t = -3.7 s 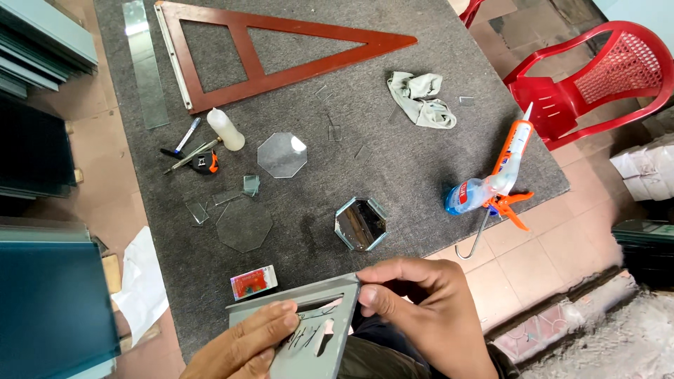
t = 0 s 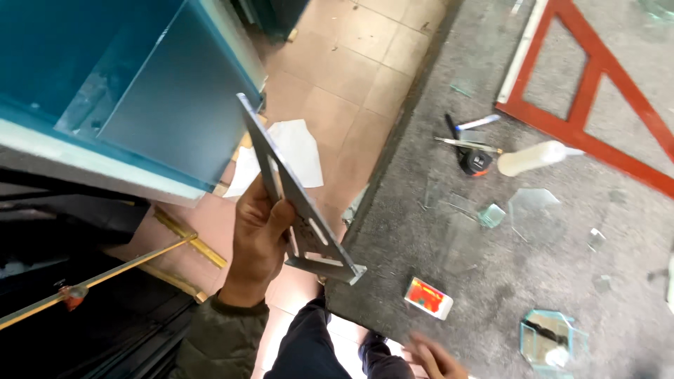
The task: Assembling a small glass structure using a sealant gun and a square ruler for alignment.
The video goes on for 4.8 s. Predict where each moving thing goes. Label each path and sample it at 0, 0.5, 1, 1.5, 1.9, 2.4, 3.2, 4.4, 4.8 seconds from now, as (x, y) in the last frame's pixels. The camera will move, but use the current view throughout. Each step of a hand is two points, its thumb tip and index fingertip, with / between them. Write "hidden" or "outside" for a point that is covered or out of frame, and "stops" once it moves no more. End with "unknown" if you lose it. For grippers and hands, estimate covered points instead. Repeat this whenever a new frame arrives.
grey metal triangular square ruler: (300, 216) (354, 261) (416, 293) (510, 345) (522, 342) (519, 343) (521, 342) (531, 346) (531, 346)
left hand: (288, 203)/(294, 186) (344, 248)/(346, 218) (416, 290)/(401, 286) (508, 350)/(496, 346) (523, 347)/(513, 347) (518, 347)/(517, 348) (515, 345)/(522, 350) (529, 347)/(532, 352) (532, 348)/(530, 354)
right hand: (417, 353)/(411, 338) (423, 372)/(428, 342) (463, 354)/(462, 336) outside outside (604, 378)/(594, 350) (572, 360)/(557, 328) (556, 354)/(535, 344) (557, 357)/(536, 346)

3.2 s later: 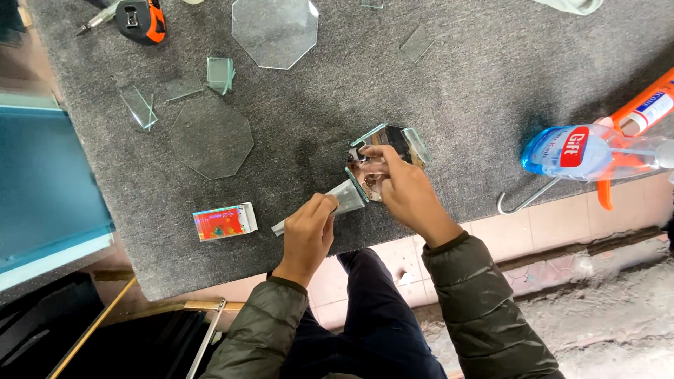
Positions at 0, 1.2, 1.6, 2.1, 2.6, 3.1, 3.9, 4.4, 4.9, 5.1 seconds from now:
grey metal triangular square ruler: (335, 202) (332, 204) (331, 204) (330, 204) (331, 203) (329, 204) (329, 204) (322, 212) (304, 133) (329, 100)
left hand: (333, 209)/(337, 212) (331, 207)/(336, 211) (333, 207)/(334, 214) (331, 207)/(334, 215) (330, 207)/(333, 214) (330, 206)/(332, 214) (329, 205)/(332, 213) (325, 219)/(325, 221) (296, 137)/(306, 132) (321, 100)/(340, 103)
right hand: (393, 183)/(364, 156) (383, 185)/(358, 190) (386, 187)/(360, 191) (381, 188)/(358, 191) (381, 190)/(357, 191) (381, 189)/(358, 189) (382, 186)/(356, 178) (383, 186)/(355, 175) (382, 183)/(356, 170) (384, 184)/(358, 169)

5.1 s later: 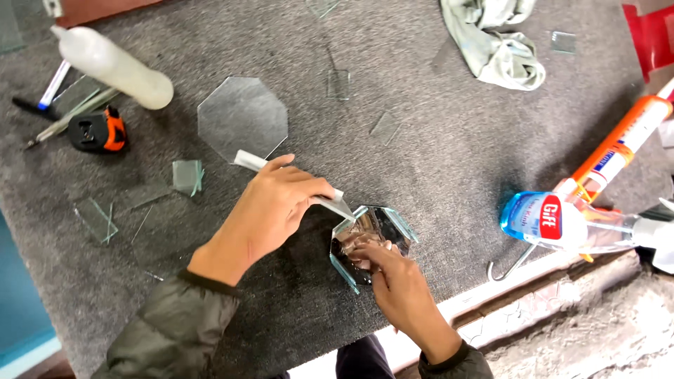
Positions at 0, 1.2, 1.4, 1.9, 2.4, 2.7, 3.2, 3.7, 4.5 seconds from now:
grey metal triangular square ruler: (316, 194) (330, 192) (322, 178) (319, 178) (329, 189) (334, 186) (334, 189) (345, 190) (330, 165)
clear octagonal glass plate: (242, 119) (242, 119) (242, 109) (221, 93) stops
left hand: (307, 196)/(328, 198) (272, 171)/(288, 117) (252, 151)/(262, 117) (244, 136)/(236, 96) (299, 168)/(300, 129) (320, 180)/(310, 138) (323, 182)/(310, 140) (331, 185)/(302, 139) (288, 135)/(295, 135)
right hand: (381, 268)/(351, 254) (377, 263)/(366, 252) (343, 230)/(371, 191) (339, 204)/(342, 190) (382, 253)/(385, 249) (354, 253)/(357, 237) (343, 251)/(343, 229) (356, 252)/(356, 220) (370, 273)/(361, 244)

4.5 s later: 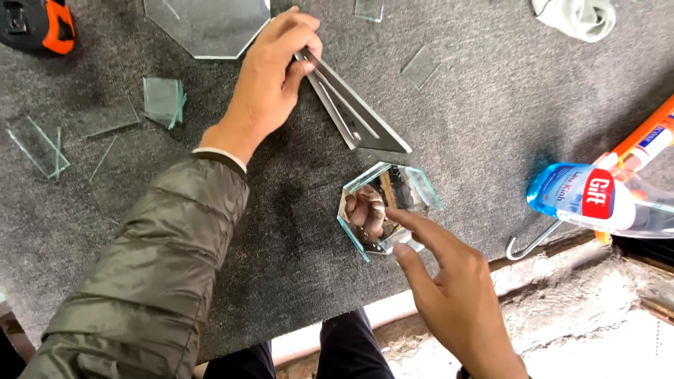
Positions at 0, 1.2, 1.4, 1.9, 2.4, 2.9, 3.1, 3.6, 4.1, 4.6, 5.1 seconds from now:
grey metal triangular square ruler: (350, 111) (511, 152) (495, 162) (463, 155) (472, 167) (468, 171) (468, 171) (458, 172) (456, 165) stops
left hand: (301, 63)/(312, 63) (439, 236)/(446, 217) (427, 243)/(419, 214) (417, 223)/(397, 188) (413, 216)/(388, 189) (425, 221)/(404, 194) (432, 222)/(411, 194) (436, 223)/(413, 196) (438, 222)/(416, 190) (440, 221)/(420, 192) (440, 220)/(423, 193)
right hand: (398, 247)/(387, 211) (468, 198)/(506, 175) (491, 197)/(501, 159) (494, 163)/(515, 124) (509, 159)/(536, 118) (504, 161)/(531, 118) (505, 161)/(532, 119) (484, 164)/(528, 115) stops

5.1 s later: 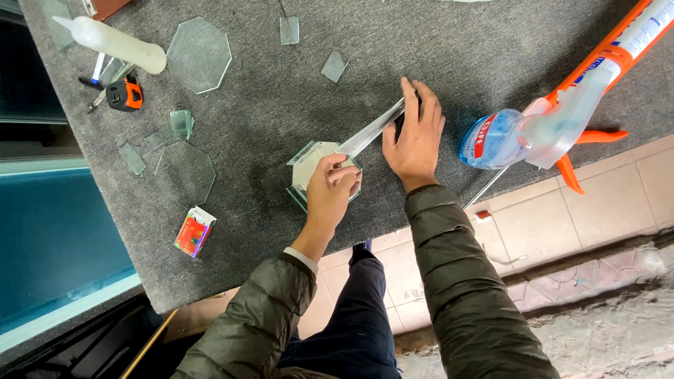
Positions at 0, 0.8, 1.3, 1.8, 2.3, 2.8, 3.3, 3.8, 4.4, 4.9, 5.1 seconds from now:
grey metal triangular square ruler: (369, 133) (369, 133) (368, 139) (377, 108) (388, 191) (377, 239) (368, 233) (368, 230) (364, 226) stops
left hand: (354, 176)/(346, 159) (353, 178)/(347, 160) (305, 212)/(306, 188) (258, 255)/(265, 237) (232, 235)/(246, 224) (311, 193)/(333, 187) (338, 185)/(352, 181) (336, 185)/(352, 183) (334, 185)/(349, 185) (334, 189)/(348, 191) (335, 189)/(347, 191)
right hand: (394, 126)/(404, 79) (394, 127)/(405, 80) (399, 124)/(378, 100) (403, 90)/(395, 87) (408, 224)/(415, 223) (392, 258)/(394, 251) (384, 252)/(387, 245) (384, 249)/(385, 242) (381, 245)/(382, 237) stops

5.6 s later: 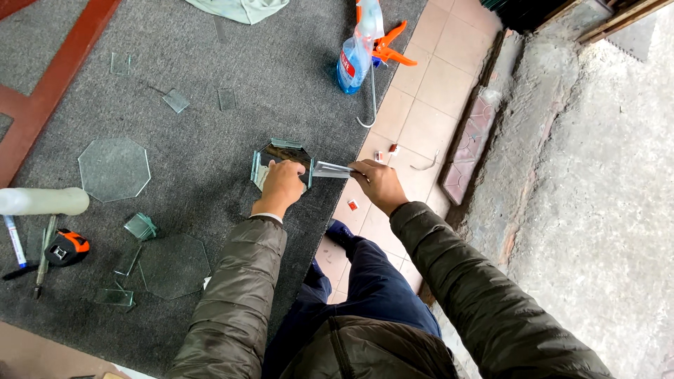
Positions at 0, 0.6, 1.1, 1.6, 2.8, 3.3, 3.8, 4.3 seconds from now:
grey metal triangular square ruler: (332, 169) (332, 169) (331, 169) (331, 169) (332, 169) (365, 171) (442, 185) (514, 198)
left hand: (296, 177)/(305, 173) (295, 176)/(306, 173) (296, 177)/(308, 175) (296, 178)/(310, 177) (297, 177)/(310, 180) (251, 188)/(272, 176) (308, 289)/(325, 283) (452, 210)/(461, 203)
right hand: (352, 173)/(347, 168) (352, 173)/(347, 167) (351, 173)/(346, 168) (350, 173)/(346, 168) (351, 173)/(347, 167) (382, 181)/(384, 175) unknown

